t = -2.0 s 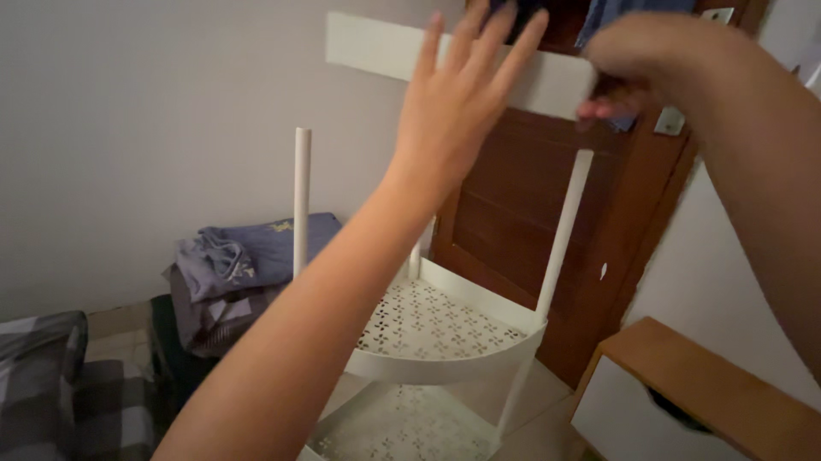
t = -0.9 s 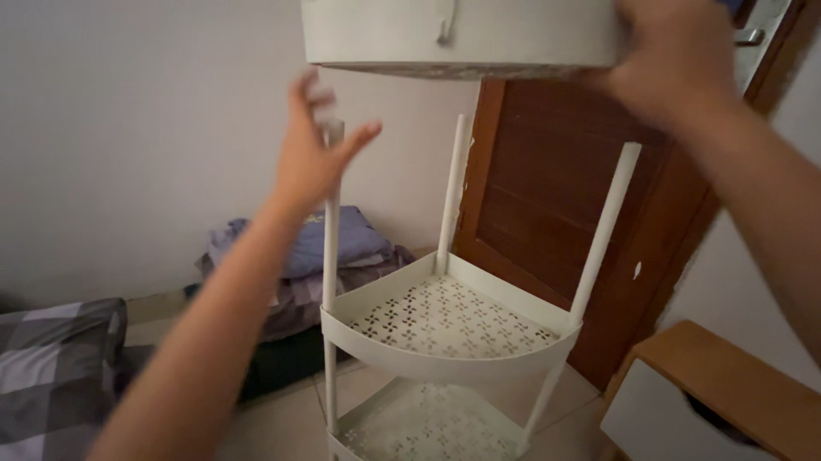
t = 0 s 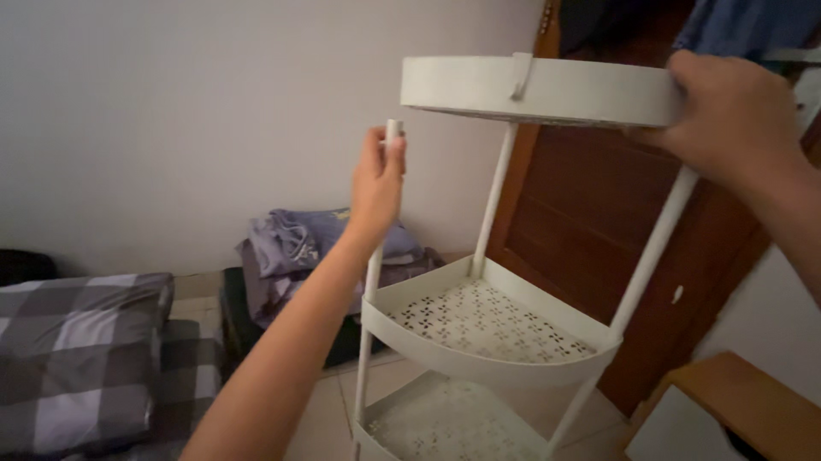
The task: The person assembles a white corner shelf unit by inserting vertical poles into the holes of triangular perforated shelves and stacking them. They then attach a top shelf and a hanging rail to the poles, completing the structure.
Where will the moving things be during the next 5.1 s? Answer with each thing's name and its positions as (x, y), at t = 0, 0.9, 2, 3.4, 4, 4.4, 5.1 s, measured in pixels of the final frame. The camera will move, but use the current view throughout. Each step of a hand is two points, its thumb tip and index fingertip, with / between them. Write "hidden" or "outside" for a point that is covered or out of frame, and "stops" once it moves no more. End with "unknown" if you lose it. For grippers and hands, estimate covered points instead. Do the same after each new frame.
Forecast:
white perforated corner tray with hook: (541, 92) (519, 120) (524, 111) (519, 115) (517, 116) (509, 114) (527, 122)
white plastic pole: (381, 211) (385, 213) (418, 219) stops
left hand: (397, 140)/(399, 140) (398, 146)/(371, 92) (688, 177)/(675, 174) (686, 171)/(665, 176) (687, 171)/(666, 176) (683, 173)/(660, 175) (367, 83)/(356, 43)
right hand: (627, 134)/(676, 96) (615, 157)/(646, 123) (659, 164)/(688, 116) (634, 175)/(665, 124) (631, 175)/(664, 123) (629, 174)/(658, 118) (728, 111)/(703, 103)

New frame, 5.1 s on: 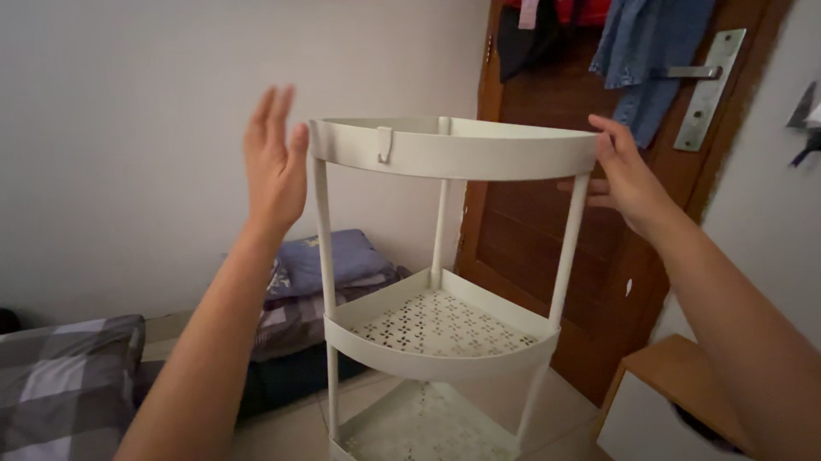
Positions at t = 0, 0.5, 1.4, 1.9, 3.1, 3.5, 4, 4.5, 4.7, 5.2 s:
white perforated corner tray with hook: (453, 147) (454, 148) (470, 143) (425, 148) (386, 140) (395, 131) (406, 136) (408, 138) (402, 140) (397, 139)
white tiered corner shelf unit: (439, 348) (439, 348) (438, 337) (416, 344) (390, 336) (384, 321) (386, 321) (381, 322) (381, 324) (382, 334)
white plastic pole: (568, 250) (568, 250) (550, 261) (378, 269) (301, 221) stops
white plastic pole: (440, 228) (440, 228) (440, 228) (503, 235) (465, 255) (469, 247) stops
left hand: (301, 125)/(290, 92) (359, 169)/(319, 134) (559, 295)/(545, 270) (395, 303)/(400, 257) (479, 138)/(482, 135) (379, 108)/(363, 71) (319, 160)/(314, 96) (307, 150)/(311, 99) (308, 160)/(284, 98) (320, 293)/(315, 290)
right hand: (604, 132)/(592, 124) (594, 138)/(591, 132) (607, 136)/(599, 139) (495, 252)/(491, 242) (454, 277)/(445, 284) (496, 231)/(483, 224) (487, 152)/(483, 122) (487, 149)/(480, 130) (481, 160)/(492, 100) (442, 330)/(446, 315)

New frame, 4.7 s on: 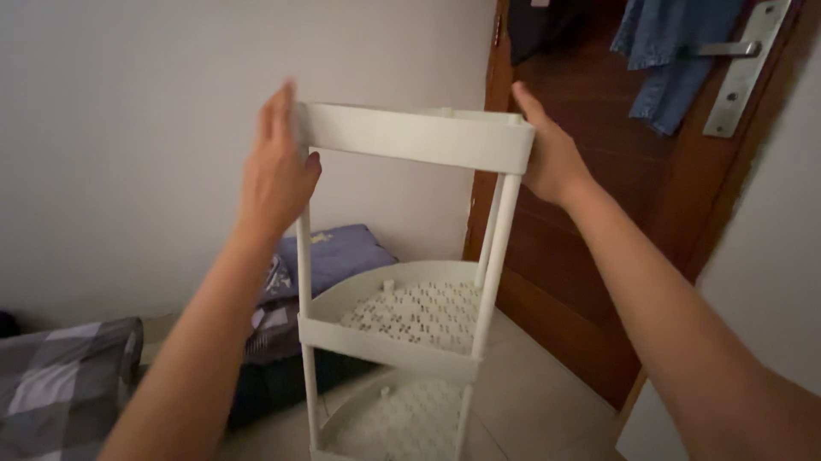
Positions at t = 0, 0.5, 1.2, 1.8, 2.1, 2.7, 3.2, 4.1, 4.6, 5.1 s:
white perforated corner tray with hook: (416, 136) (409, 134) (417, 134) (473, 136) (492, 139) (507, 149) (521, 148) (503, 159) (515, 137) (412, 135)
white tiered corner shelf unit: (395, 343) (397, 351) (400, 345) (440, 361) (458, 363) (476, 379) (487, 376) (473, 383) (471, 380) (396, 373)
white plastic pole: (304, 237) (303, 232) (309, 228) (361, 259) (432, 275) (573, 295) (656, 269) (654, 262) stops
white plastic pole: (495, 262) (491, 258) (502, 256) (556, 252) (563, 247) (335, 218) stops
white plastic pole: (489, 228) (489, 228) (489, 228) (489, 228) (489, 228) (489, 228) (489, 228) (357, 255) (359, 241) (275, 248)
left hand: (311, 161)/(283, 91) (328, 304)/(322, 300) (329, 308)/(325, 297) (380, 363)/(365, 338) (448, 395)/(412, 354) (453, 388)/(440, 346) (506, 415)/(498, 373) (346, 192)/(347, 183) (365, 156)/(369, 155) (254, 154)/(275, 158)
right hand: (505, 157)/(518, 88) (461, 345)/(465, 328) (475, 339)/(473, 325) (533, 328)/(522, 315) (536, 317)/(559, 299) (531, 362)/(555, 326) (616, 328)/(632, 297) (509, 227)/(594, 142) (465, 165)/(463, 104) (370, 164)/(358, 108)

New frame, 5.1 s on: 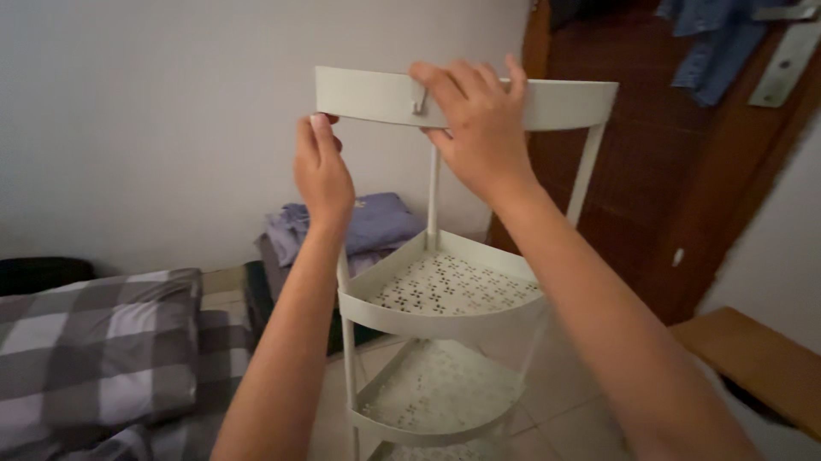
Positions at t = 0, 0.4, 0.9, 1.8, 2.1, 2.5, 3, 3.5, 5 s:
white perforated corner tray with hook: (462, 100) (388, 101) (396, 96) (387, 91) (394, 84) (397, 87) (388, 59) (573, 49) outside
white tiered corner shelf unit: (439, 320) (387, 315) (392, 301) (392, 301) (392, 301) (392, 301) (392, 301) (392, 301) (441, 317)
white plastic pole: (580, 192) (580, 192) (580, 192) (518, 189) stops
white plastic pole: (434, 192) (434, 192) (434, 192) (434, 192) (434, 192) (387, 184) (383, 159) (401, 167) (401, 167)
white plastic pole: (333, 205) (264, 207) (270, 176) stops
left hand: (316, 119)/(333, 124) (258, 130)/(240, 120) (487, 177)/(472, 158) (532, 130)/(523, 111) (500, 140)/(490, 126) (396, 132)/(380, 123) (384, 105)/(387, 111) (460, 188)/(441, 154) (440, 317)/(441, 303)
right hand: (421, 128)/(415, 74) (346, 133)/(331, 68) (519, 132)/(543, 51) (528, 103)/(536, 66) (528, 108)/(538, 65) (531, 106)/(537, 65) (527, 100)/(542, 54) (614, 127)/(660, 81) outside

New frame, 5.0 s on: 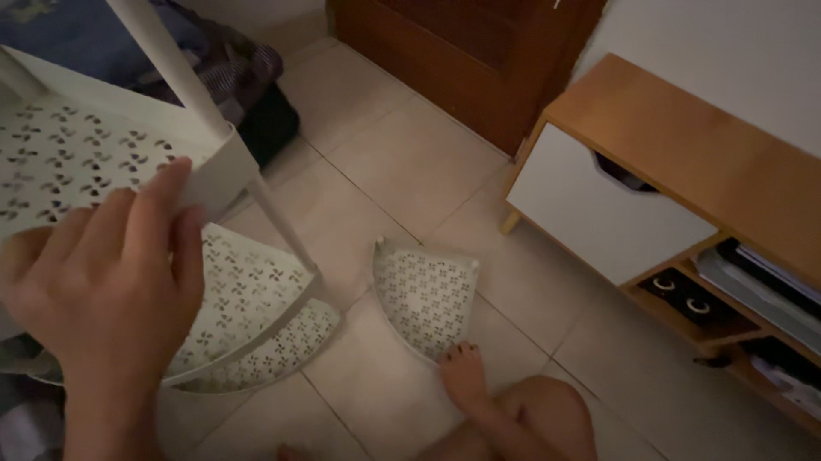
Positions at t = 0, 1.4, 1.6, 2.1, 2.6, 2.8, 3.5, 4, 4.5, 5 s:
white perforated corner tray with hook: (426, 297) hidden hidden (340, 391) stops
white tiered corner shelf unit: (160, 224) outside outside outside outside outside outside outside outside outside
white plastic pole: (167, 58) hidden hidden hidden (326, 239) (340, 276) (343, 315) (288, 349) stops
white plastic pole: (15, 74) (15, 74) (15, 74) (15, 74) (15, 74) (15, 74) (15, 74) (15, 74) outside hidden
left hand: (183, 208)/(170, 181) (88, 309)/outside (55, 319)/outside outside outside (11, 339)/outside (25, 318)/outside outside outside (96, 229)/(21, 249)
right hand: (448, 364)/(448, 360) outside outside outside (358, 251)/(357, 235) (363, 296)/(354, 279) (357, 312)/(351, 290) (115, 26)/(112, 16) outside/(9, 111) outside

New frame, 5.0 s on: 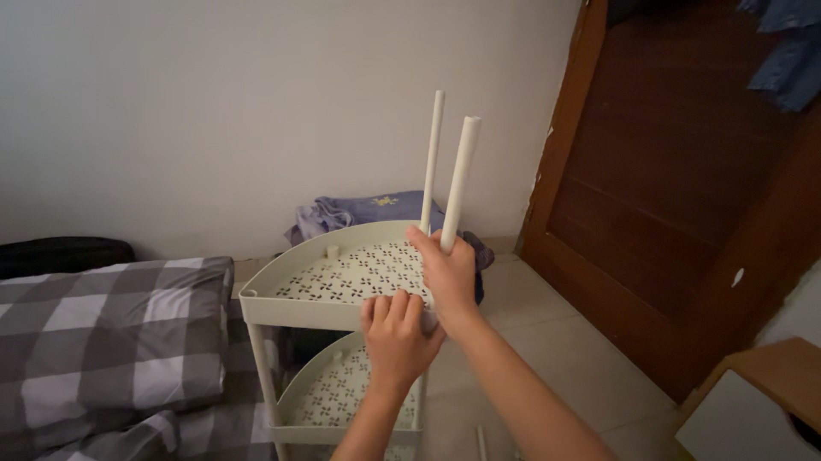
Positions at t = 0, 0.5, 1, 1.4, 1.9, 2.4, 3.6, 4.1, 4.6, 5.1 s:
white tiered corner shelf unit: (344, 320) (339, 324) (353, 331) (374, 336) (379, 335) (356, 326) (363, 318) (358, 321) (374, 322) (400, 321)
white plastic pole: (454, 211) (494, 123) (501, 263) (495, 460) outside (495, 445) stops
white plastic pole: (432, 164) (432, 164) (432, 164) (432, 164) (432, 164) (432, 164) (484, 197) (564, 133) (498, 384) outside
left hand: (442, 317)/(418, 313) (438, 314)/(416, 313) (440, 321)/(415, 321) (443, 340)/(413, 352) (445, 348)/(413, 361) (441, 348)/(414, 348) (451, 299)/(442, 304) (446, 302)/(438, 305) (447, 312)/(437, 318) (458, 327)/(444, 332)
right hand: (413, 232)/(427, 252) (443, 169)/(451, 189) (507, 284)/(504, 287) outside outside (481, 280)/(490, 267) (461, 215)/(470, 244) (543, 135)/(554, 169) (499, 408)/(498, 408) outside

